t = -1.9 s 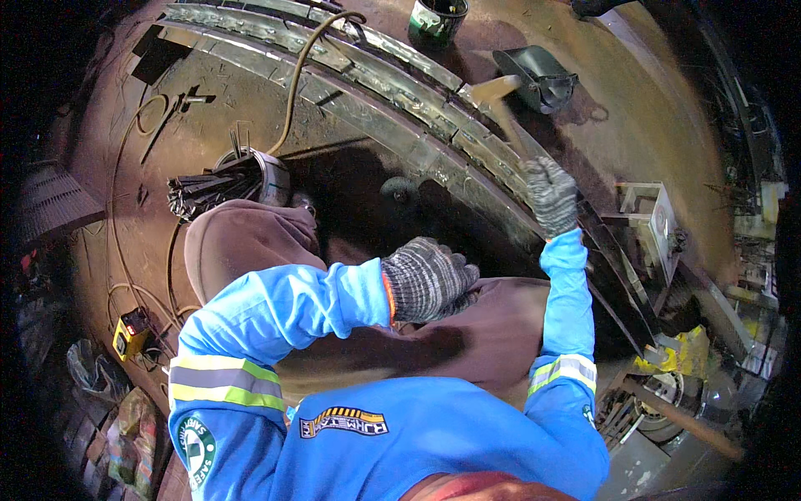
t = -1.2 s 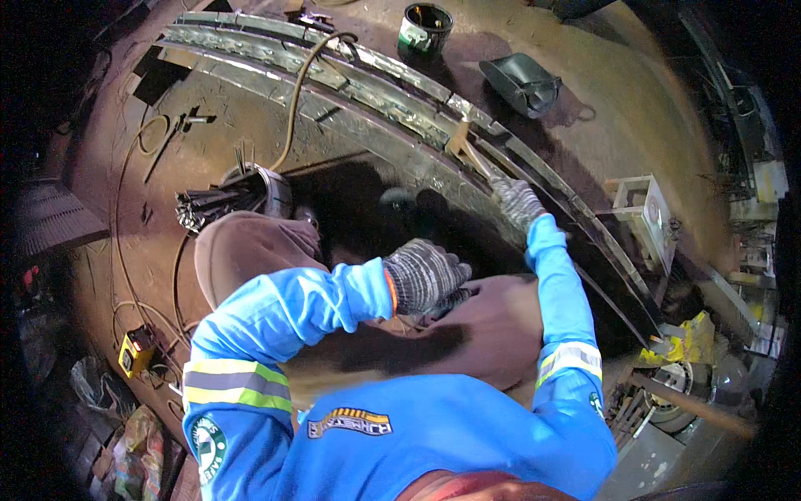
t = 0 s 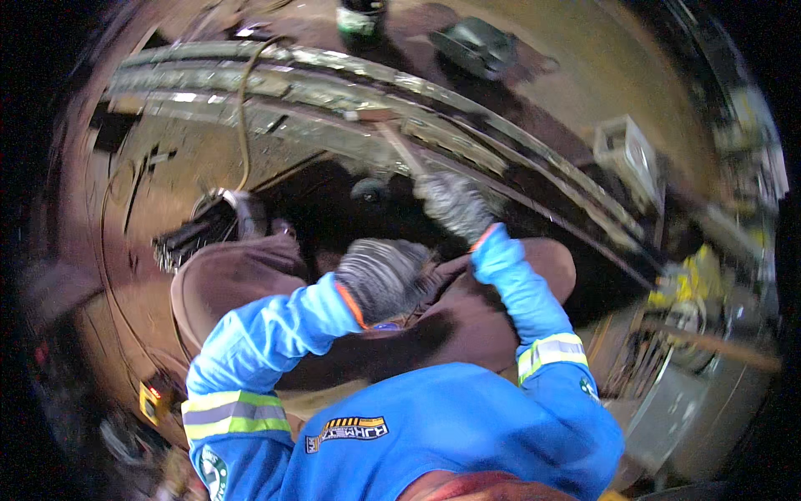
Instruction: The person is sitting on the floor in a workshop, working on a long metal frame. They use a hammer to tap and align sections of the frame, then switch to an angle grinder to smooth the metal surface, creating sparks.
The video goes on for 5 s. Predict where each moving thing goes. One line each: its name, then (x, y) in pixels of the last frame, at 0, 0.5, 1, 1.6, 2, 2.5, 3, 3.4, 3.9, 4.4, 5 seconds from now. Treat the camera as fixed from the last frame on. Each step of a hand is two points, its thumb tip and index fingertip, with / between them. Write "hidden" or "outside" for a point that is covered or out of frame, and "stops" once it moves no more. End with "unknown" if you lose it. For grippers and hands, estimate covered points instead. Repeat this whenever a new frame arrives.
metal chipping hammer: (390, 134) (364, 178) (533, 197) (533, 174) (518, 169) (511, 173) (508, 169) (513, 182) (534, 170) (549, 174) (543, 226)
left hand: (431, 275)/(412, 261) (380, 216)/(378, 206) (495, 213)/(498, 196) (500, 179)/(492, 167) (496, 176)/(478, 165) (488, 183)/(468, 163) (485, 174)/(469, 160) (488, 182)/(468, 165) (509, 176)/(494, 164) (534, 185)/(512, 178) (509, 211)/(505, 190)
right hand: (418, 189)/(418, 190) (346, 256)/(343, 237) (300, 289)/(291, 272) (297, 277)/(286, 260) (297, 269)/(287, 253) (297, 265)/(287, 250) (301, 259)/(290, 245) (303, 260)/(293, 246) (311, 258)/(301, 245) (314, 258)/(304, 246) (317, 271)/(307, 261)

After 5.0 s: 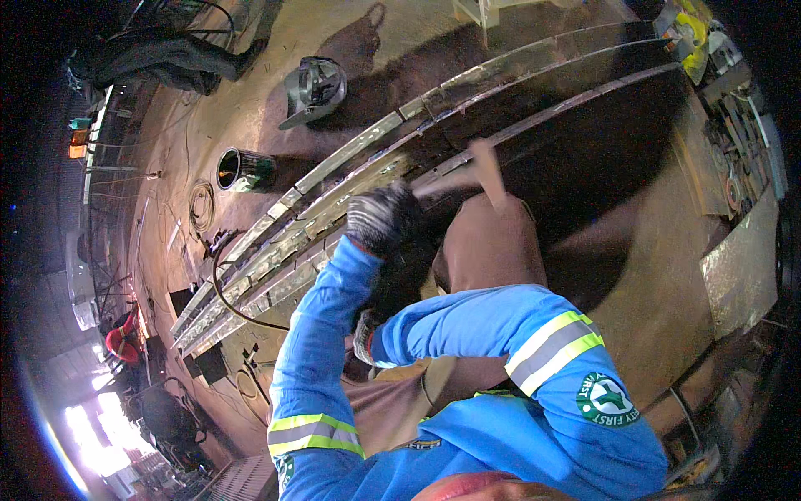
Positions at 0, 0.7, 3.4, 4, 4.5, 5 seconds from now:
metal chipping hammer: (466, 178) (375, 200) (279, 273) (340, 241) (340, 245) (323, 262)
left hand: (415, 212)/(394, 201) (361, 243)/(343, 237) (315, 296)/(314, 293) (357, 264)/(362, 265) (355, 273)/(364, 266) (345, 290)/(356, 286)
right hand: (355, 366)/(349, 361) (347, 367)/(341, 363) (398, 351)/(382, 340) (406, 346)/(402, 341) (408, 349)/(407, 344) (405, 358)/(403, 355)

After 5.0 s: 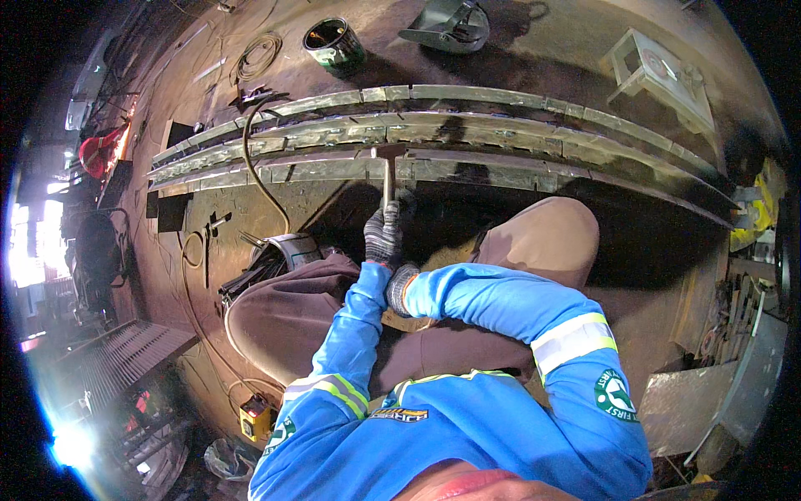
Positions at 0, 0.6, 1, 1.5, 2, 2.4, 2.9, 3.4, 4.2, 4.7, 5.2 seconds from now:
metal chipping hammer: (389, 168) (380, 151) (407, 172) (399, 157) (406, 172) (408, 177) (408, 180) (408, 179) (408, 180) (404, 179) (398, 174)
left hand: (395, 206)/(403, 209) (376, 192)/(368, 181) (400, 198)/(394, 190) (392, 190)/(385, 191) (403, 215)/(393, 200) (407, 247)/(394, 212) (396, 214)/(406, 218) (385, 214)/(397, 214) (398, 221)/(397, 222) (384, 215)/(386, 220) (373, 225)/(379, 222)
right hand: (395, 304)/(391, 299) (396, 293)/(394, 288) (378, 213)/(371, 215) (390, 193)/(389, 195) (410, 185)/(390, 194) (407, 195)/(390, 216) (389, 205)/(406, 217) (387, 209)/(404, 211) (385, 213)/(396, 213) (374, 231)/(382, 220) (352, 259)/(345, 229)

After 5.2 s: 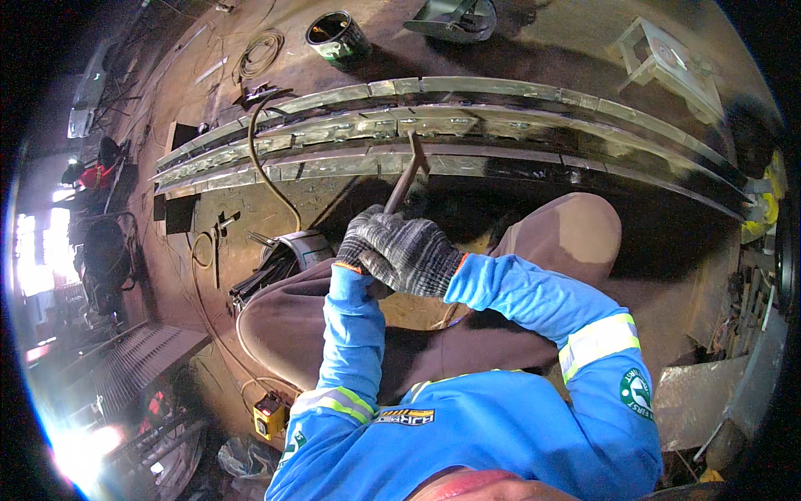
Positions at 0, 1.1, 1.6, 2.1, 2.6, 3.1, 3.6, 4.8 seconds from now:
metal chipping hammer: (411, 170) (376, 146) (346, 174) (389, 188) (379, 152) (349, 186) (340, 161) (361, 166)
left hand: (386, 223)/(391, 219) (376, 194)/(381, 198) (357, 195)/(350, 189) (404, 205)/(403, 204) (389, 185)/(397, 190) (389, 197)/(383, 201) (385, 189)/(377, 187) (398, 195)/(393, 187)
right hand: (367, 260)/(358, 230) (371, 252)/(362, 228) (368, 271)/(353, 245) (366, 297)/(346, 274) (365, 283)/(348, 268) (363, 288)/(353, 276) (355, 306)/(353, 291) (359, 330)/(340, 337)

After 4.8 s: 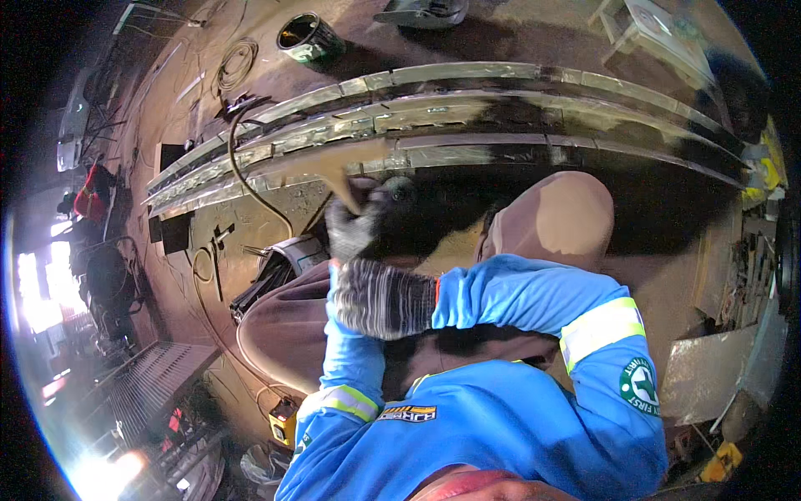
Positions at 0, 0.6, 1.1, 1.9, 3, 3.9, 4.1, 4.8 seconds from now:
metal chipping hammer: (334, 174) (345, 191) (358, 158) (388, 150) (400, 167) (400, 154) stops
left hand: (375, 198)/(369, 190) (392, 213)/(387, 205) (392, 196)/(376, 181) (401, 190)/(402, 187) (412, 199)/(397, 191) (425, 196)/(407, 190) (427, 202)/(409, 196) (431, 214)/(416, 209)
right hand: (350, 337)/(333, 346) (346, 321)/(345, 308) (352, 327)/(347, 313) (360, 304)/(355, 295) (378, 284)/(373, 278) (390, 249)/(385, 243) (389, 251)/(385, 244) (408, 206)/(420, 189)

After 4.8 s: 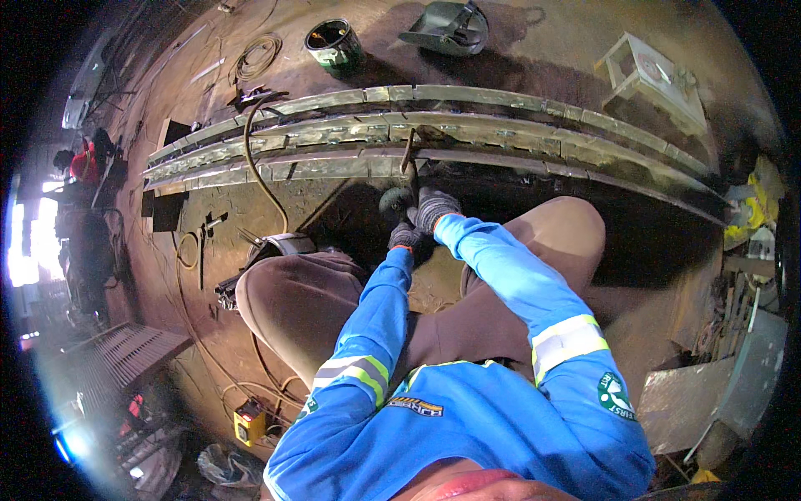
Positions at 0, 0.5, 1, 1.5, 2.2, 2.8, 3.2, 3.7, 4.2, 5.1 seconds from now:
metal chipping hammer: (411, 162) (425, 161) (434, 155) (431, 155) (435, 139) (427, 148) (416, 153) (416, 156) (420, 159) (409, 179)
left hand: (428, 228)/(413, 221) (432, 231)/(419, 223) (429, 229)/(414, 221) (427, 229)/(407, 219) (416, 232)/(399, 224) (410, 240)/(393, 230) (425, 214)/(408, 203) (428, 203)/(417, 191) (429, 208)/(414, 197) (410, 195)/(404, 190)
right hand: (411, 213)/(425, 199) (407, 197)/(430, 189) (413, 186)/(434, 187) (415, 191)/(428, 186) (425, 184)/(426, 181) (404, 189)/(412, 188) (403, 182)/(422, 184) (405, 191)/(421, 181) (409, 196)/(429, 183) (404, 199)/(404, 189)

